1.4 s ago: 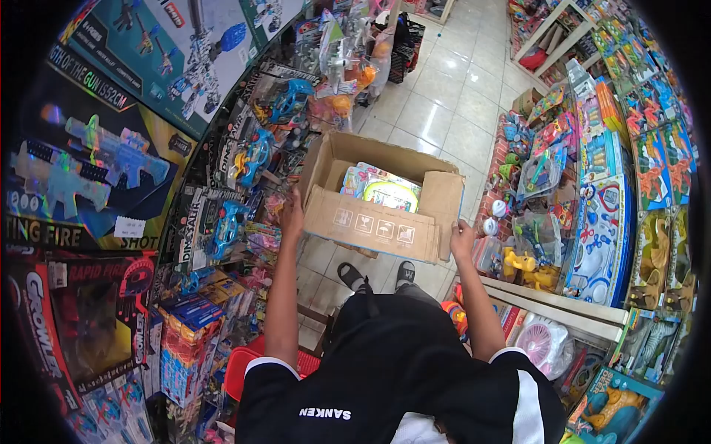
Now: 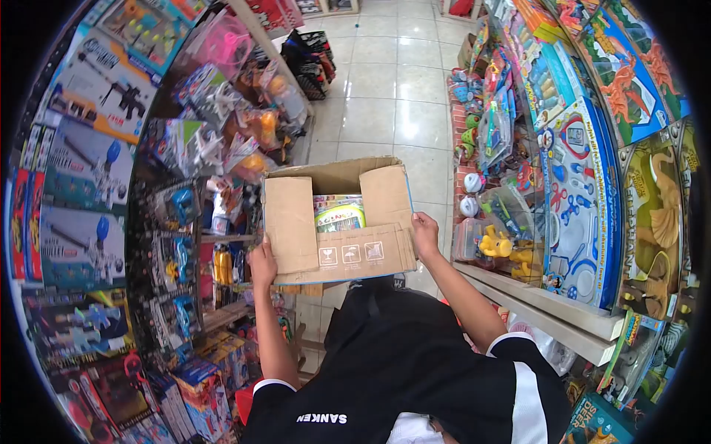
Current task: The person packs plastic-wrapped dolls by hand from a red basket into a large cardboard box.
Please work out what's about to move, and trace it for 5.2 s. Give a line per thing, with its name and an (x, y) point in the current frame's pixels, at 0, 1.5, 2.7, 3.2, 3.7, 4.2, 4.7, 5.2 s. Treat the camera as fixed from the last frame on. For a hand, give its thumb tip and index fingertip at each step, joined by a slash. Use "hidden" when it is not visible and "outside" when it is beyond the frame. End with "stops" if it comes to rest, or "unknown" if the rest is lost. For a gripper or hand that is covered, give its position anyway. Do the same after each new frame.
small cardboard box with blue sides holding toys: (339, 222) (398, 92) (399, 99) stops
left hand: (267, 238)/(269, 250) (365, 75)/(363, 82) (365, 106)/(368, 110) (349, 149)/(353, 153) (341, 211)/(345, 212) (360, 242)/(361, 246) (360, 331)/(360, 332) (352, 359)/(354, 356)
right hand: (413, 215)/(407, 218) (436, 89)/(436, 90) (441, 97)/(441, 98) (458, 161)/(462, 165) (454, 199)/(454, 204) (462, 243)/(457, 241) (464, 298)/(466, 300) (456, 324)/(460, 318)

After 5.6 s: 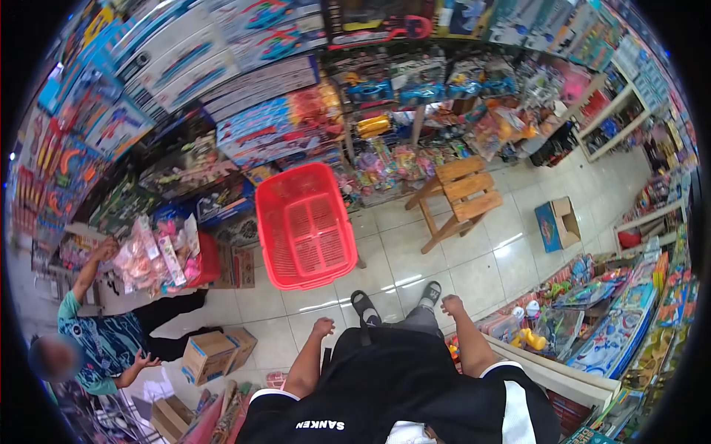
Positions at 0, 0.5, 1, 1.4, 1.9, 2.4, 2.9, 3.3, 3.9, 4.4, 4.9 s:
empty red plastic basket: (306, 226) (306, 226) (306, 226) (306, 226) (306, 226) (306, 226) (306, 226) (306, 226) (304, 228) (264, 260) (244, 309)
left hand: (333, 321)/(333, 322) (305, 327)/(307, 329) (269, 286)/(273, 287) (237, 299)/(240, 301) (217, 329)/(222, 330) (209, 317)/(214, 318) (204, 340)/(208, 341) (214, 303)/(218, 301) (272, 274)/(271, 259) (215, 284)/(217, 272) (198, 329)/(200, 320)
right hand: (442, 300)/(441, 302) (413, 286)/(412, 288) (393, 288)/(394, 290) (355, 299)/(357, 301) (299, 299)/(303, 301) (272, 293)/(275, 295) (255, 293)/(258, 294) (227, 271)/(227, 268) (314, 275)/(332, 271) (275, 281)/(280, 266) (252, 327)/(255, 315)

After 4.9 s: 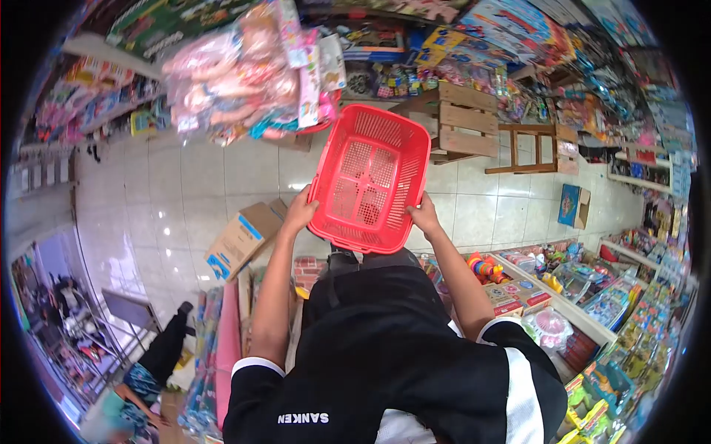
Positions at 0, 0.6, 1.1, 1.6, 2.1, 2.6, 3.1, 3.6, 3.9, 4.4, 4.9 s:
empty red plastic basket: (369, 180) (305, 210) (250, 240) (232, 252) (218, 261) (217, 255) stops
red basket of wrapped dolls: (256, 78) (256, 78) (256, 78) (256, 78) (256, 78) (256, 78) (253, 89) (265, 87) (301, 77) (417, 73) (487, 97)
left hand: (316, 202)/(317, 188) (272, 263)/(266, 249) (247, 299)/(238, 292) (243, 305)/(232, 304) (194, 264)/(180, 261) (187, 158)/(195, 154) (183, 103)/(196, 99) (199, 102)/(212, 100) (218, 106)/(232, 106) unknown
right hand: (409, 207)/(412, 192) (339, 211)/(339, 198) (253, 228)/(248, 219) (239, 244)/(235, 231) (330, 192)/(329, 188) (362, 111)/(360, 111) (341, 68)/(333, 76) (348, 83)/(350, 84) (388, 91)/(392, 88) (501, 107)/(501, 101) (541, 127)/(537, 123)

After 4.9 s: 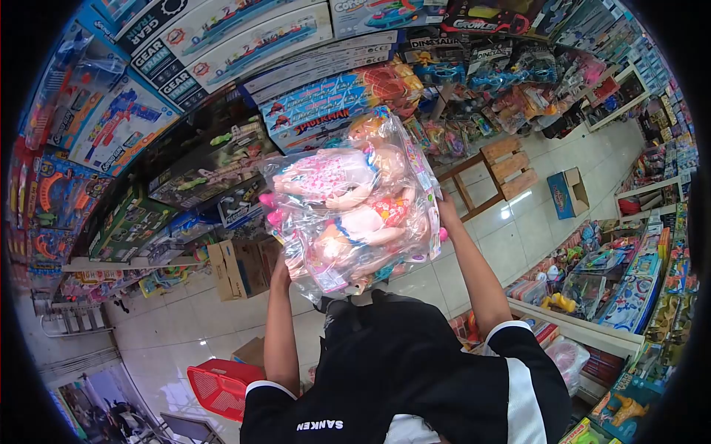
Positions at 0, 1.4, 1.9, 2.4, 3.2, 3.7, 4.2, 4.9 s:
red basket of wrapped dolls: (353, 209) (366, 225) stops
large long cardboard box: outside outside outside outside outside outside (213, 285) (198, 285)
left hand: (288, 242)/(299, 241) (322, 318)/(324, 321) (323, 311)/(324, 312) (315, 325)/(317, 326) (324, 333)/(326, 334) (299, 344)/(301, 348) (207, 348)/(215, 343) (191, 328)/(199, 324)
right hand: (432, 196)/(430, 190) (432, 277)/(435, 281) (427, 278)/(430, 280) (421, 296)/(423, 298) (438, 320)/(437, 323) (430, 333)/(432, 338) (298, 284)/(303, 276) (258, 270)/(266, 265)

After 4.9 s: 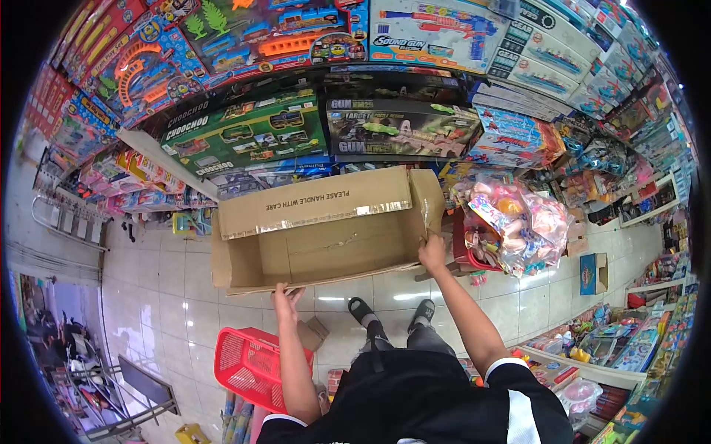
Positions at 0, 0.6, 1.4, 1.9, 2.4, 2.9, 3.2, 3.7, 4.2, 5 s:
large long cardboard box: (325, 233) (313, 222) (598, 166) (653, 245) (639, 304) (623, 301) (614, 296) (607, 275) (599, 254) (600, 227)
left hand: (282, 280)/(284, 280) (272, 333)/(269, 322) (534, 288)/(538, 279) (619, 258)/(617, 254) (618, 277)/(616, 275) (616, 272)/(614, 269) (612, 270)/(611, 270) (604, 255)/(601, 255) (595, 242)/(591, 243) (597, 239)/(583, 237)
right hand: (419, 239)/(425, 237) (472, 251)/(471, 243) (652, 320)/(653, 309) (638, 373)/(639, 368) (600, 408)/(600, 406) (604, 383)/(603, 382) (605, 372)/(604, 371) (614, 341)/(612, 341) (618, 313)/(616, 313) (632, 252)/(631, 249)

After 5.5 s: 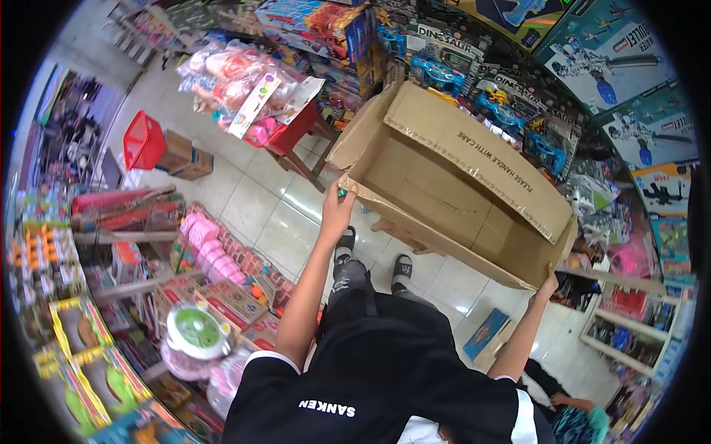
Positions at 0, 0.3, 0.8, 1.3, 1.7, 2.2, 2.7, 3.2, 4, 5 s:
wrapped doll in blue floral dress: (228, 94) (228, 94) (228, 94) (228, 94) (228, 94) (224, 90) (209, 82) (201, 180) (233, 229) (411, 204)
wrapped doll in red and white dress: (235, 67) (235, 67) (235, 67) (235, 67) (235, 67) (240, 64) (235, 64) (225, 149) (351, 134) hidden
left hand: (353, 187)/(349, 180) (339, 208)/(340, 202) (334, 327)/(338, 334) (298, 312)/(299, 315) (226, 220)/(232, 218) (204, 103)/(202, 105) (203, 83)/(193, 85) (195, 197)/(178, 194) (231, 260)/(211, 256) (424, 195)/(432, 194)
right hand: (549, 264)/(546, 260) (542, 276)/(533, 265) (427, 278)/(429, 281) (356, 236)/(363, 240) (255, 163)/(253, 161) (226, 68)/(227, 48) (211, 78)/(222, 56) (209, 179)/(213, 149) (363, 169)/(363, 133) (447, 207)/(441, 204)

